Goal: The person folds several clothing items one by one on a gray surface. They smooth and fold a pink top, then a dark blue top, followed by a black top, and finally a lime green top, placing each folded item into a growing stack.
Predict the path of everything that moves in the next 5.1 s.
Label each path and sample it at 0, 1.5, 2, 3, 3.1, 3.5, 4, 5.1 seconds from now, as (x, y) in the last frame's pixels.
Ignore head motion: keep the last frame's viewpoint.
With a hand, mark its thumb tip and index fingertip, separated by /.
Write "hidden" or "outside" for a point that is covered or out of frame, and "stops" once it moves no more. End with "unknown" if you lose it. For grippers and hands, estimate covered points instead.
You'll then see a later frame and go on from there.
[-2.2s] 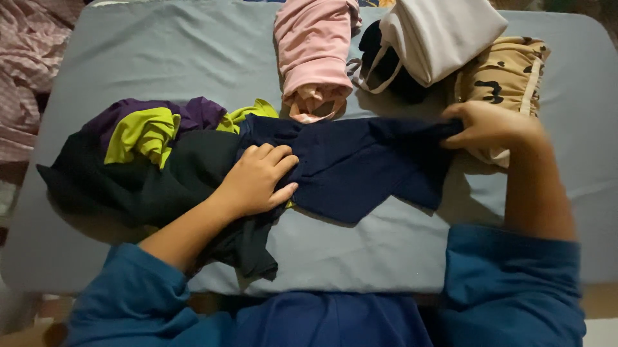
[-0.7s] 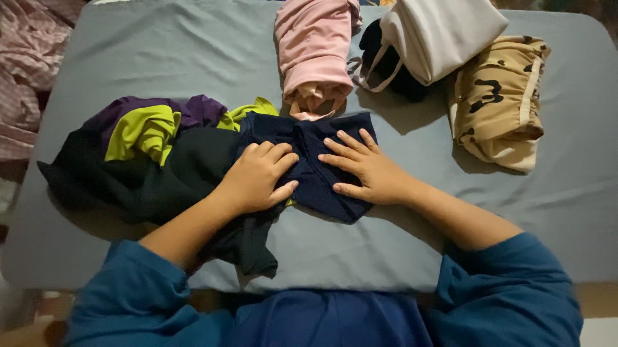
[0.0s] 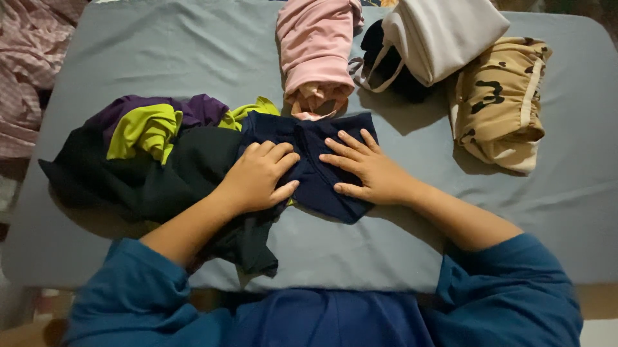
navy blue garment: (317, 164) (320, 165) (322, 165) (367, 150) (364, 150) (328, 168) (318, 171) (326, 170)
left hand: (297, 185)/(297, 158) (298, 185)/(297, 157) (297, 185)/(297, 158) (299, 180)/(299, 165) (295, 173)/(300, 161) (301, 168)/(294, 139) stops
right hand: (336, 189)/(323, 159) (355, 154)/(366, 136) (360, 155)/(373, 125) (419, 123)/(435, 78) (405, 132)/(427, 81) (353, 172)/(345, 147) (330, 192)/(318, 159) (346, 154)/(355, 133)

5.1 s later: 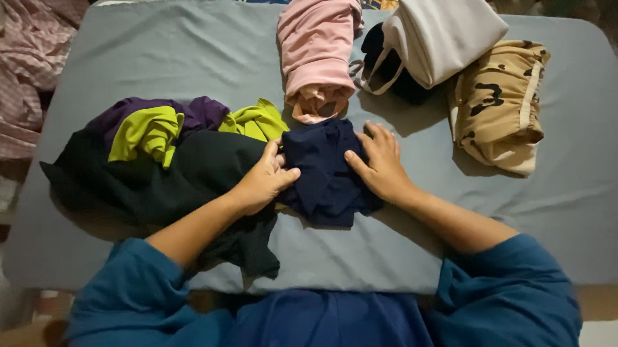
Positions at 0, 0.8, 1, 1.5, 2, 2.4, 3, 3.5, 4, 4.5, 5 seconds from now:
navy blue garment: (326, 172) (329, 171) (330, 173) (331, 168) (349, 160) (342, 53) (321, 53) stops
black garment: (182, 183) (182, 183) (182, 183) (182, 183) (182, 183) (182, 183) (182, 183) (184, 208) (165, 211) (290, 170) (327, 173)
left hand: (299, 171)/(293, 137) (303, 176)/(302, 139) (305, 180)/(304, 143) (308, 181)/(308, 148) (287, 165)/(290, 134) (234, 143)/(236, 128) (236, 145)/(234, 130) (244, 161)/(239, 145) (304, 204)/(300, 181) (272, 166)/(257, 118) (259, 171)/(262, 156)
right hand: (346, 156)/(355, 136) (353, 161)/(361, 128) (358, 156)/(345, 135) (345, 174)/(352, 139) (368, 134)/(377, 112) (378, 4)/outside (341, 22)/(366, 5) (307, 107)/(304, 74) (300, 205)/(294, 191) (402, 120)/(406, 105) (442, 120)/(446, 108)

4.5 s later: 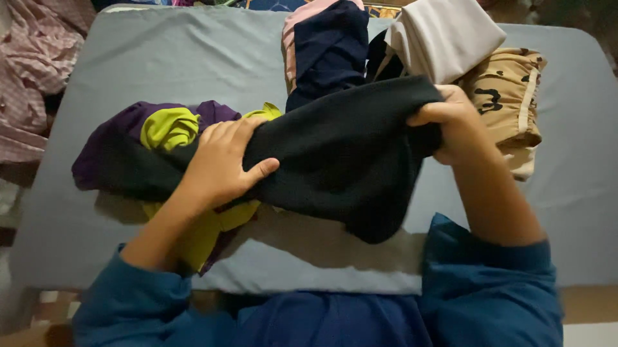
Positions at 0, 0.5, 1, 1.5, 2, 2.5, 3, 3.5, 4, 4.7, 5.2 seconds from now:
black garment: (323, 159) (343, 168) (334, 169) (335, 170) (334, 168) (334, 170) (336, 171) (334, 168) (333, 163) (329, 153) (327, 159)
left hand: (280, 165)/(265, 119) (266, 172)/(269, 156) (266, 182)/(265, 153) (257, 188)/(263, 159) (258, 188)/(263, 159) (258, 187)/(266, 159) (258, 185)/(264, 157) (242, 207)/(271, 148) (217, 183)/(243, 141) (218, 144)/(233, 116) (234, 164)/(242, 144)
right hand: (407, 121)/(410, 107) (444, 122)/(447, 111) (361, 172)/(355, 140) (359, 173)/(354, 144) (359, 173)/(354, 144) (359, 172)/(353, 144) (359, 173)/(353, 143) (360, 172)/(354, 144) (362, 171)/(355, 142) (381, 216)/(365, 161) (433, 158)/(423, 140)

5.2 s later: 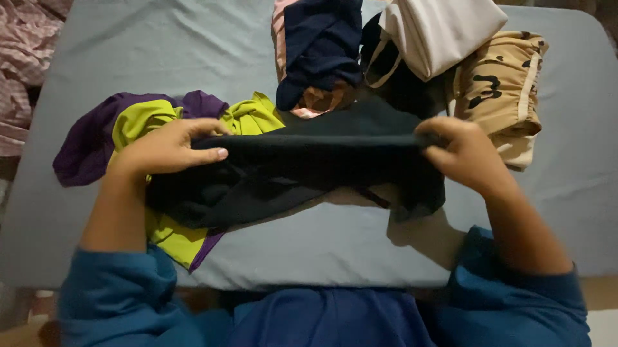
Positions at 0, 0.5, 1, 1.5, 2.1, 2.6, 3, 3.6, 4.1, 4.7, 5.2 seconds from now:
black garment: (309, 164) (324, 161) (324, 159) (324, 159) (315, 153) (313, 164) (303, 165) (296, 168) stops
left hand: (222, 161)/(231, 140) (252, 174)/(269, 142) (269, 166)/(271, 150) (262, 151)/(272, 149) (219, 122)/(235, 118) (232, 184)/(241, 169) (230, 169)/(217, 143) (194, 190)/(195, 164) (197, 188)/(224, 165) (207, 227)/(202, 201) (182, 202)/(185, 194)
right hand: (429, 152)/(418, 134) (427, 144)/(415, 126) (427, 137)/(418, 120) (421, 138)/(404, 131) (425, 122)/(426, 115) (409, 169)/(406, 166) (365, 170)/(355, 138) stops

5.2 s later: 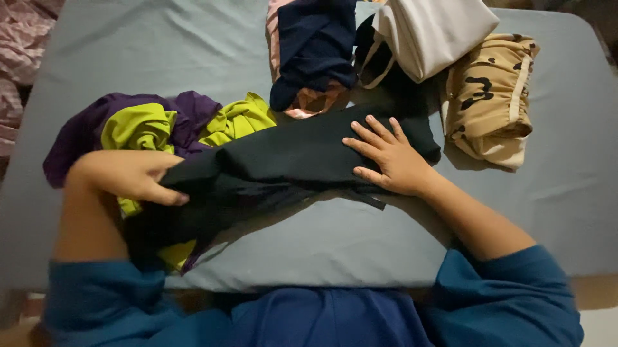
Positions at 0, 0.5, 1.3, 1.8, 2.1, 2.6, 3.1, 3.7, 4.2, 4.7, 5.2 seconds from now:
black garment: (288, 169) (275, 163) (362, 139) (360, 151) (347, 156) (367, 148) (338, 174) (347, 155) (337, 149) (348, 155) (348, 155)
left hand: (175, 202)/(179, 194) (159, 168)/(181, 131) (339, 159)/(335, 114) (289, 145)/(313, 126) (271, 161)/(310, 134) (293, 177)/(310, 169) (318, 172)/(322, 169) (320, 155)/(308, 106) (318, 156)/(313, 110) (341, 179)/(352, 145) (338, 180)/(352, 147)
right hand: (357, 171)/(347, 140) (357, 171)/(348, 139) (351, 192)/(340, 186) (421, 133)/(450, 103) (353, 177)/(355, 138) (345, 224)/(326, 165) (345, 210)/(349, 168) (378, 144)/(403, 114) (340, 186)/(332, 152) (340, 187)/(339, 156) (339, 187)/(339, 157)

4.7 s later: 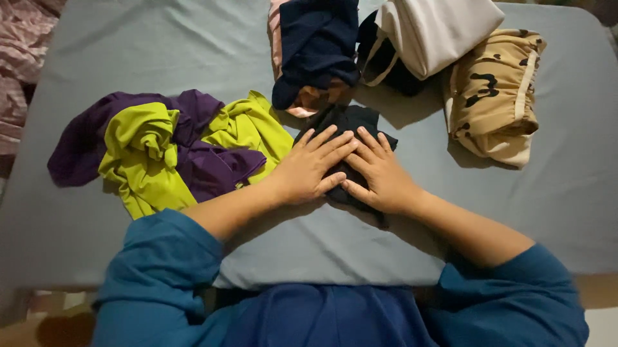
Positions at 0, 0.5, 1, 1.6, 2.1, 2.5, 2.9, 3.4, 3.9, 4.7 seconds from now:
black garment: (350, 149) (350, 149) (350, 149) (350, 149) (350, 149) (352, 158) (353, 157) (357, 160) (363, 165) (340, 60)
left hand: (343, 177)/(354, 144) (340, 178)/(354, 145) (342, 177)/(343, 132) (342, 177)/(342, 133) (342, 176)/(343, 134) (342, 179)/(340, 138) (342, 179)/(344, 138) (343, 179)/(347, 137) (343, 179)/(351, 139) (272, 102)/(294, 101)
right hand: (342, 185)/(340, 154) (341, 185)/(341, 155) (344, 183)/(348, 135) (346, 180)/(358, 127) (363, 146)/(380, 119) (358, 158)/(364, 132) (363, 156)/(376, 131) (359, 161)/(370, 129) (374, 152)/(369, 137) (387, 54)/(372, 42)

